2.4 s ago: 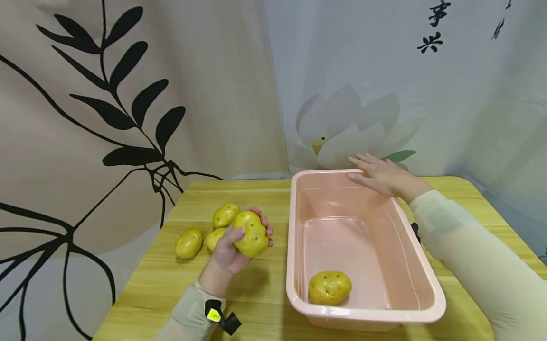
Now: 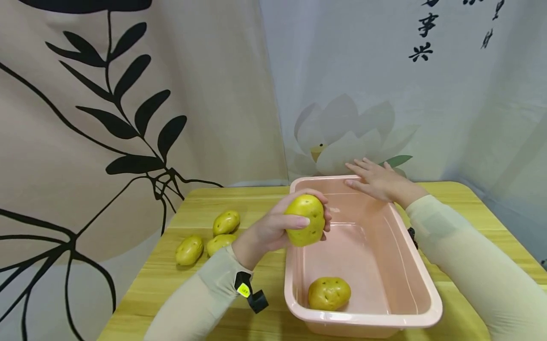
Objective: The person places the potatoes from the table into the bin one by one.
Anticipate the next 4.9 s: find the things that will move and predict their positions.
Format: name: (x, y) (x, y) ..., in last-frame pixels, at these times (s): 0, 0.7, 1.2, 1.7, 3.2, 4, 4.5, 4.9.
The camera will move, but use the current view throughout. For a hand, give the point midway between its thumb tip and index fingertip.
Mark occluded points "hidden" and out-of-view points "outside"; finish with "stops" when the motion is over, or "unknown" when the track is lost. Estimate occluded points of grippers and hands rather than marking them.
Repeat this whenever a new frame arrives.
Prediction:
yellow potato: (305, 220) (339, 221) (345, 235) (345, 239) (341, 253) (340, 265) (340, 271) (361, 278)
left hand: (312, 213) (352, 218) (358, 238) (359, 244) (352, 260) (350, 274) (351, 275) (354, 270)

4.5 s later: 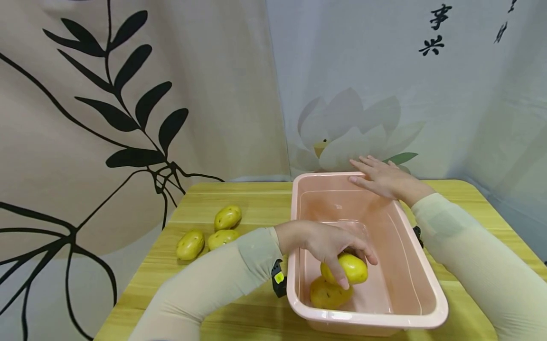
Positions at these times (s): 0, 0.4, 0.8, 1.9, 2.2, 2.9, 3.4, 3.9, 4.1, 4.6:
yellow potato: (344, 270) (366, 278) (368, 262) stops
left hand: (356, 274) (359, 270) (361, 270) (362, 258) (351, 251) (298, 226) (260, 215) (241, 216) (236, 219) (230, 227)

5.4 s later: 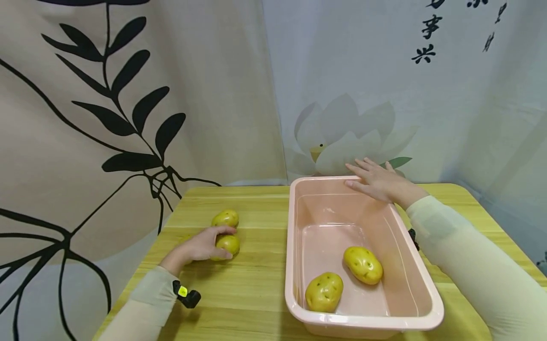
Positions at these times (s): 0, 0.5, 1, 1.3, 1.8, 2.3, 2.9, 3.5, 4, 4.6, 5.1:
left hand: (229, 243) (233, 246) (234, 243) (233, 241) (232, 240) (233, 238) (236, 236) (238, 233) (240, 237) stops

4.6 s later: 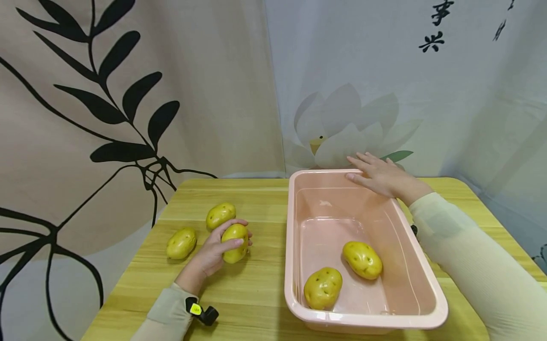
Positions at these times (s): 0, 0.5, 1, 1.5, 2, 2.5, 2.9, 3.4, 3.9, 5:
yellow potato: (234, 242) (235, 242) (236, 240) (238, 237) (247, 230) (259, 222) (272, 219) (297, 217) (318, 218) (343, 230)
left hand: (240, 232) (240, 232) (242, 229) (244, 226) (253, 219) (267, 211) (280, 208) (307, 207) (330, 214) (357, 232)

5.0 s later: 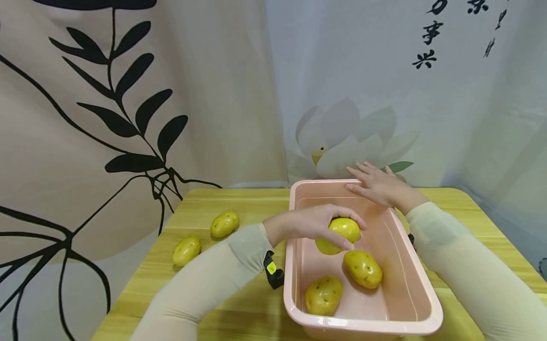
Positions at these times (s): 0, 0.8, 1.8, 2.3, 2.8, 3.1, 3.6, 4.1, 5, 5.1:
yellow potato: (338, 236) (335, 251) (331, 286) stops
left hand: (353, 238) (347, 256) (346, 253) (348, 248) (349, 246) (350, 244) (350, 244) (348, 236) (278, 220) (271, 220)

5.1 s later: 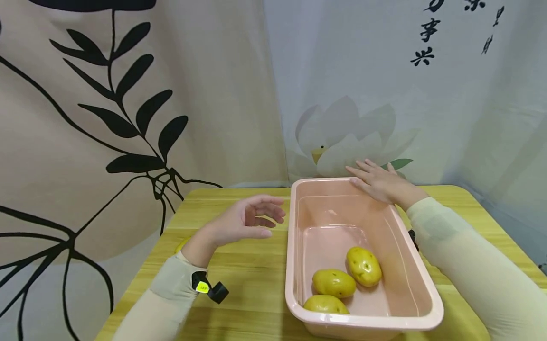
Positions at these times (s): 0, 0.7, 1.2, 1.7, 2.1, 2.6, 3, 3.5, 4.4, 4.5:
yellow potato: (181, 246) (181, 246) (181, 246) (181, 246) (192, 245) (195, 243) (193, 244) (190, 245) (200, 250) (203, 251)
left hand: (273, 218) (228, 226) (207, 230) (199, 237) (199, 239) (201, 239) (198, 239) (193, 240) (203, 249) (205, 249)

